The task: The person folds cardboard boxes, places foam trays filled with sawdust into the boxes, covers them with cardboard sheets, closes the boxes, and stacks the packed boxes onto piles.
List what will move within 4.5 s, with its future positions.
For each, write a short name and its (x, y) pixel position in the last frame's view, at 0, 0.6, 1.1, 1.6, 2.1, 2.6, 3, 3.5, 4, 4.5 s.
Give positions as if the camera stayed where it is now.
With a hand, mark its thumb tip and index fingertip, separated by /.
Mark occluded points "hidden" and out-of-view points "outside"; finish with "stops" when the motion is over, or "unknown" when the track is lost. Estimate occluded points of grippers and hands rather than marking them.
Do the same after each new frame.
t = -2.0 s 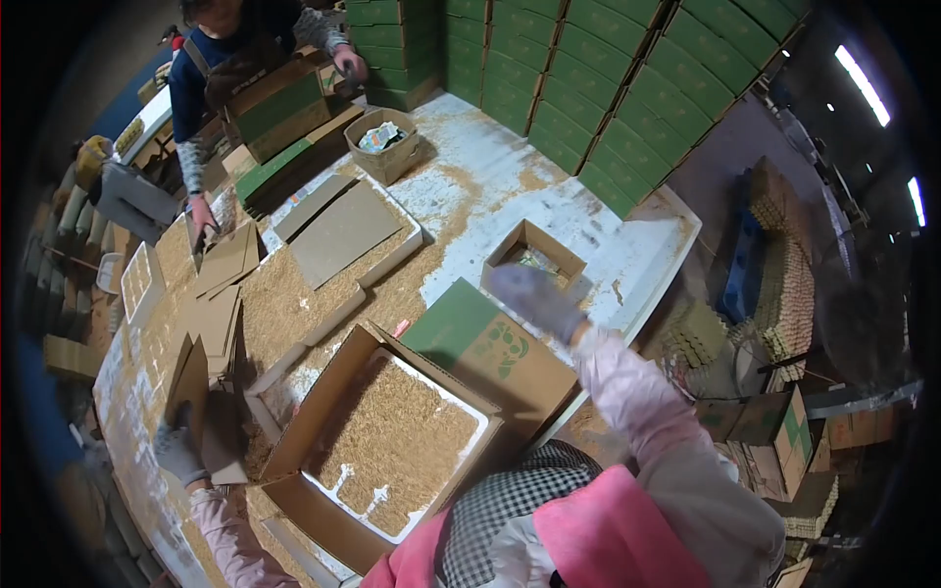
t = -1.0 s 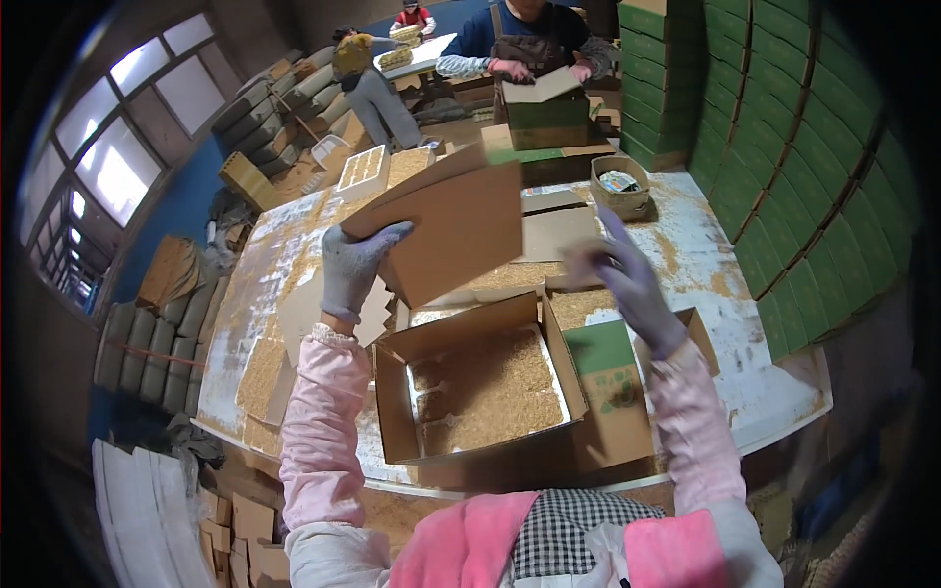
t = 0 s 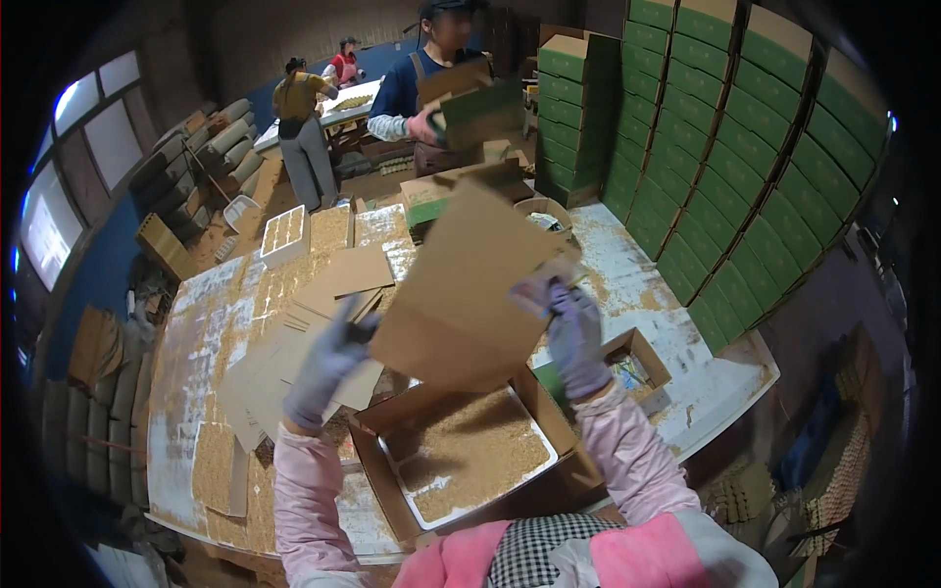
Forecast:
green and brown cardboard box: (470, 459) (470, 459) (470, 459) (483, 461) (617, 445) (726, 386) stops
green and brown cardboard box: (562, 397) (562, 397) (562, 397) (562, 397) (562, 397) (562, 397) (562, 397) (509, 447) (484, 427) (499, 447)
cardboard sheet: (468, 291) (466, 433) (453, 465) (479, 470) (642, 451) (742, 380) stops
left hand: (373, 344)/(365, 302) (427, 502)/(458, 482) (426, 507)/(432, 475) (429, 474)/(381, 449) (573, 458)/(523, 409) (693, 399)/(679, 388) (654, 416)/(641, 398) (462, 552)/(414, 511) (471, 444)/(456, 389) (455, 438)/(447, 415)
right hand: (559, 277)/(539, 276) (562, 392)/(552, 372) (488, 469)/(456, 438) (501, 451)/(488, 407) (653, 451)/(639, 434) (720, 489)/(716, 487) (645, 475)/(640, 461) (605, 490)/(623, 427) (518, 316)/(538, 280) (567, 404)/(568, 350)

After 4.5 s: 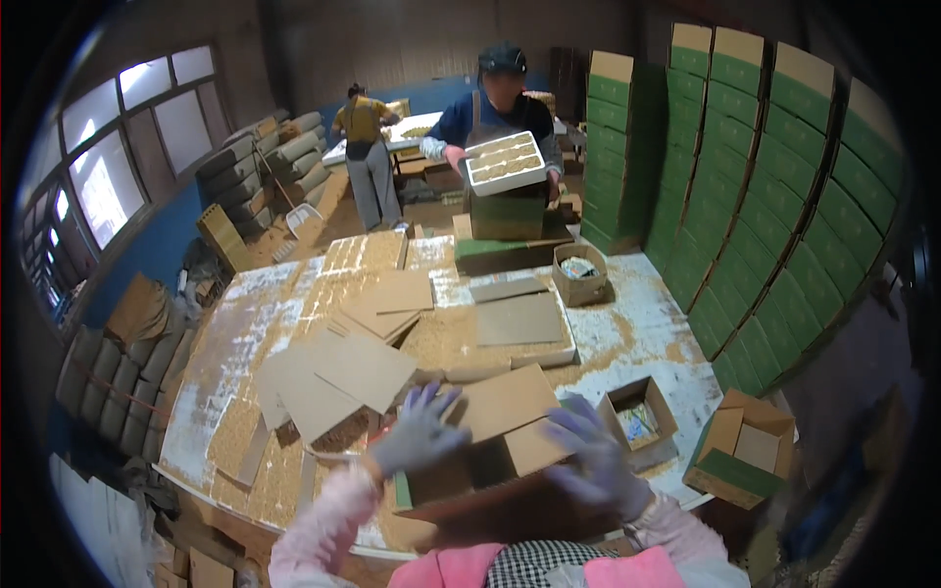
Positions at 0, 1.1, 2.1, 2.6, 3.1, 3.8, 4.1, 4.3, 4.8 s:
green and brown cardboard box: (493, 453) (480, 455) (472, 458) (460, 464) stops
foam tray of sawdust: (238, 441) (238, 441) (375, 437) (511, 414) (472, 456) (510, 448) stops
cardboard sheet: (368, 370) (368, 370) (368, 370) (368, 370) (368, 370) (339, 356) (356, 349) (360, 392) (423, 445)
left hand: (465, 445)/(463, 423) (316, 446)/(300, 434) unknown
right hand: (566, 429)/(576, 380) (580, 399)/(578, 389) (536, 424)/(541, 397) (531, 428)/(526, 399) (544, 422)/(545, 420) (638, 417)/(637, 416) (628, 426)/(639, 423) (634, 421)/(635, 418) (556, 403)/(542, 385)

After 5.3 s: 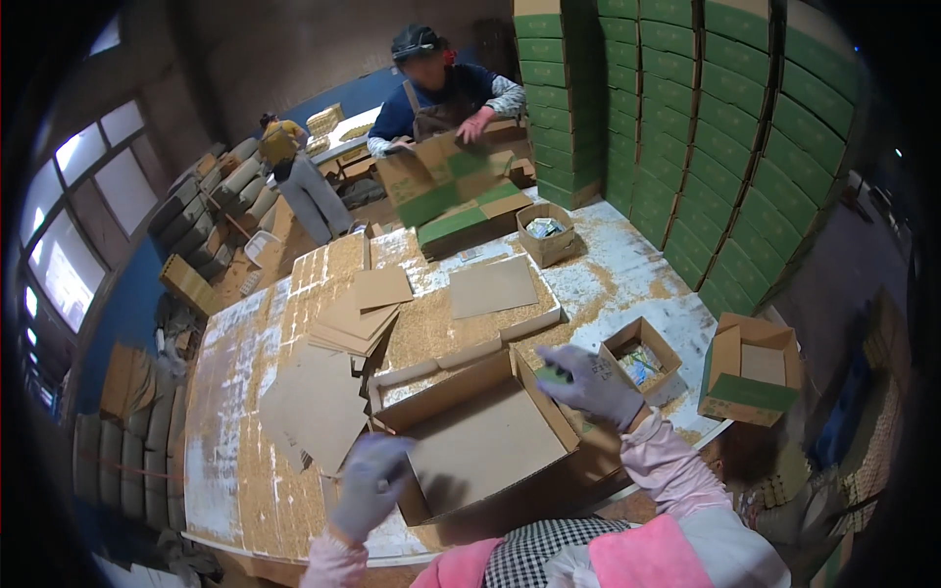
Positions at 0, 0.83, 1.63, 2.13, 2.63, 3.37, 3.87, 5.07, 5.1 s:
green and brown cardboard box: (473, 448) (661, 321) (746, 338) (756, 327) stops
green and brown cardboard box: (588, 434) (588, 434) (588, 434) (552, 429) (486, 439) (492, 449) (435, 431) (503, 441) (505, 441)
cardboard sheet: (478, 448) (660, 342) (763, 341) (768, 320) stops
left hand: (422, 482)/(413, 454) (604, 329)/(596, 340) (720, 328)/(717, 332) (495, 472)/(474, 418) (433, 524)/(390, 488) (491, 440)/(484, 396) (398, 450)/(368, 410) (304, 546)/(298, 552) (304, 549)/(298, 555)
right hand: (528, 394)/(522, 373) (790, 363)/(790, 350) (766, 411)/(764, 401) (647, 469)/(662, 423) (629, 443)/(633, 395) (540, 381)/(535, 329) (563, 439)/(552, 405) (561, 373)/(550, 366) (558, 373)/(550, 366)

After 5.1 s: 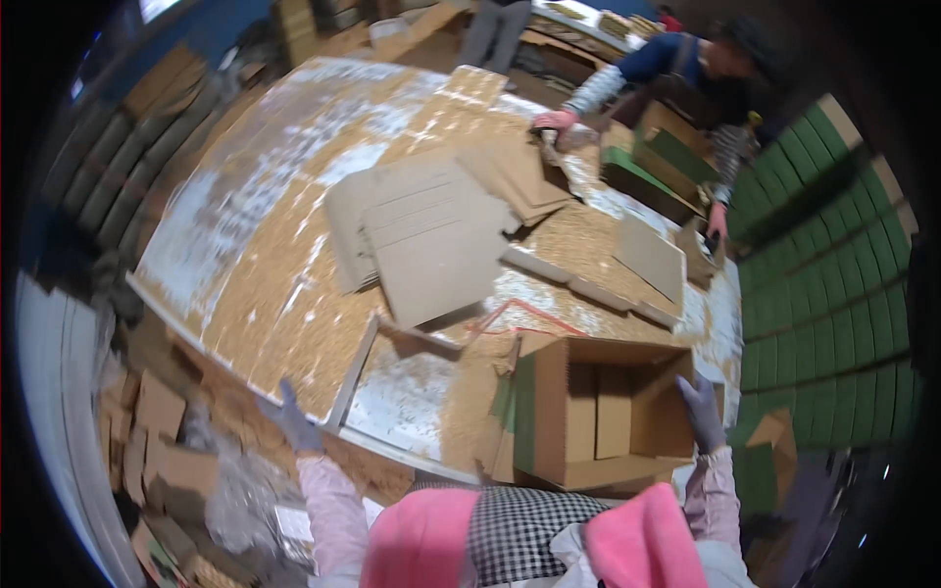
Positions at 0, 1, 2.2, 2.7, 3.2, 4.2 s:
green and brown cardboard box: (606, 413) (518, 399) (518, 399) (518, 399) (518, 399) (562, 379)
foam tray of sawdust: hidden (608, 380) (537, 408) (537, 408) hidden hidden
cardboard sheet: (434, 257) (434, 257) (376, 224) (514, 237) (640, 397) (577, 390)
left hand: (284, 384)/(266, 379) (598, 374)/(583, 360) (370, 282)/(363, 276) (445, 322)/(419, 294) (552, 454)/(572, 451) (471, 357)/(465, 326)
right hand: (683, 391)/(681, 380) (662, 367)/(647, 360) (682, 400)/(676, 393) (676, 423)/(682, 418) (693, 404)/(694, 392) (630, 430)/(618, 400)

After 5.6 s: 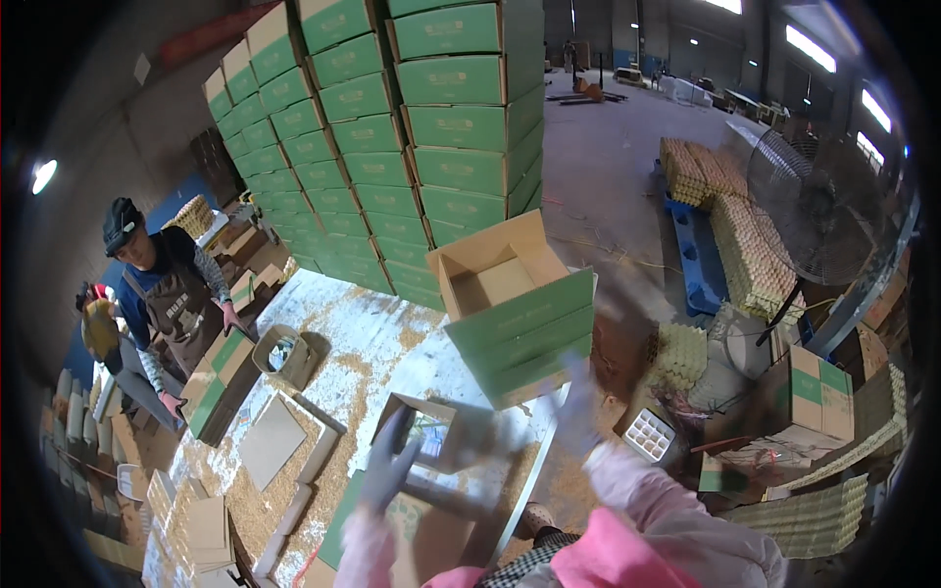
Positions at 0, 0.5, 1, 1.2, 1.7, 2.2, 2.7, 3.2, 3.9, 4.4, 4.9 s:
green and brown cardboard box: (404, 537) (384, 553) (320, 576) (329, 573) (333, 575) outside (356, 565) (364, 561) outside outside (352, 580)
foam tray of sawdust: hidden hidden hidden hidden hidden hidden hidden outside outside (324, 577) (388, 573)
left hand: (410, 443)/(394, 420) outside outside outside/(316, 574) (321, 586)/(303, 565) outside outside unknown
right hand: (532, 398)/(550, 369) (467, 556)/(445, 504) (276, 500)/(268, 475) (309, 549)/(280, 465) (327, 539)/(302, 501) outside (346, 497)/(345, 485) (346, 488)/(347, 475) (326, 525)/(327, 513) (347, 521)/(339, 516) (356, 514)/(348, 507)

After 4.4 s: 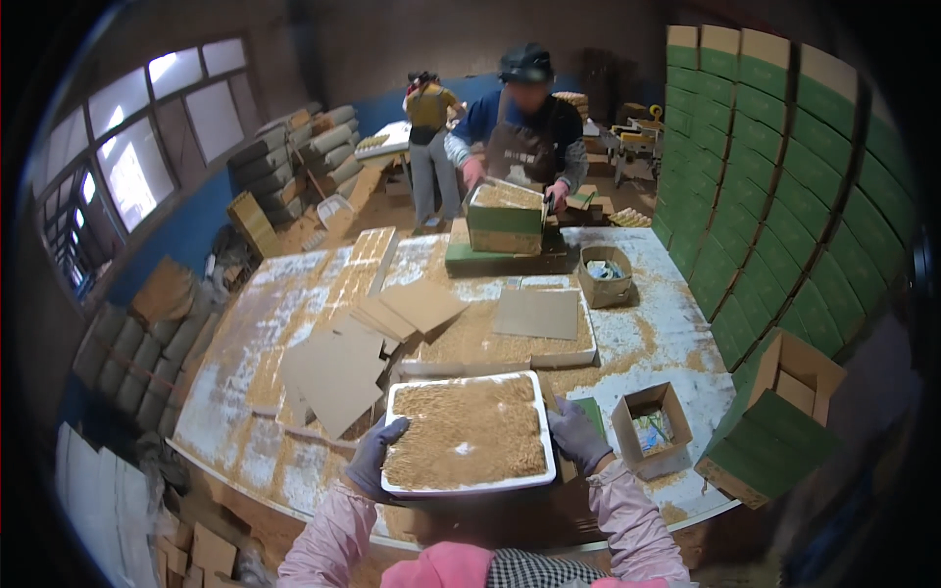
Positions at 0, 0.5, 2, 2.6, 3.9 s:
green and brown cardboard box: (485, 507) (490, 459) (467, 504) (467, 504) (818, 380)
foam tray of sawdust: (468, 434) (501, 481) (501, 481) hidden hidden
cardboard sheet: (335, 379) (335, 379) (456, 427) (457, 452) (838, 389)
left hand: (408, 427)/(415, 409) (382, 414)/(350, 366) (398, 449)/(397, 446) (422, 476)/(434, 455) (749, 359)/(752, 361)
right hand: (545, 424)/(542, 415) (571, 430)/(568, 419) (522, 411)/(516, 399) (496, 464)/(493, 429) (796, 457)/(816, 439)

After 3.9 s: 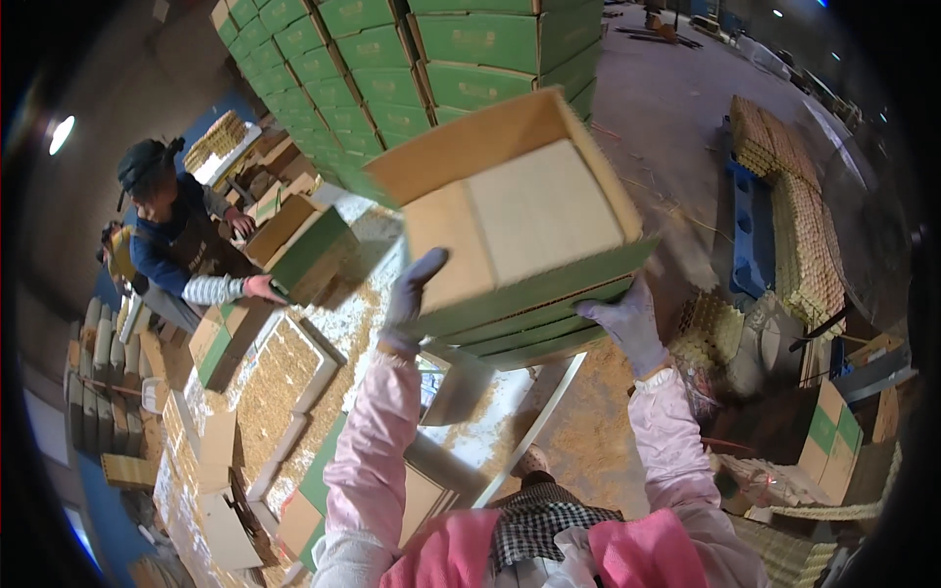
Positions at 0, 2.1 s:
green and brown cardboard box: (507, 220) (314, 398)
green and brown cardboard box: (316, 492) (295, 541)
cardboard sheet: (541, 213) (303, 376)
left hand: (427, 254)/(442, 247) (286, 516)/(291, 508)
right hand: (588, 299)/(609, 248) (298, 501)/(270, 471)

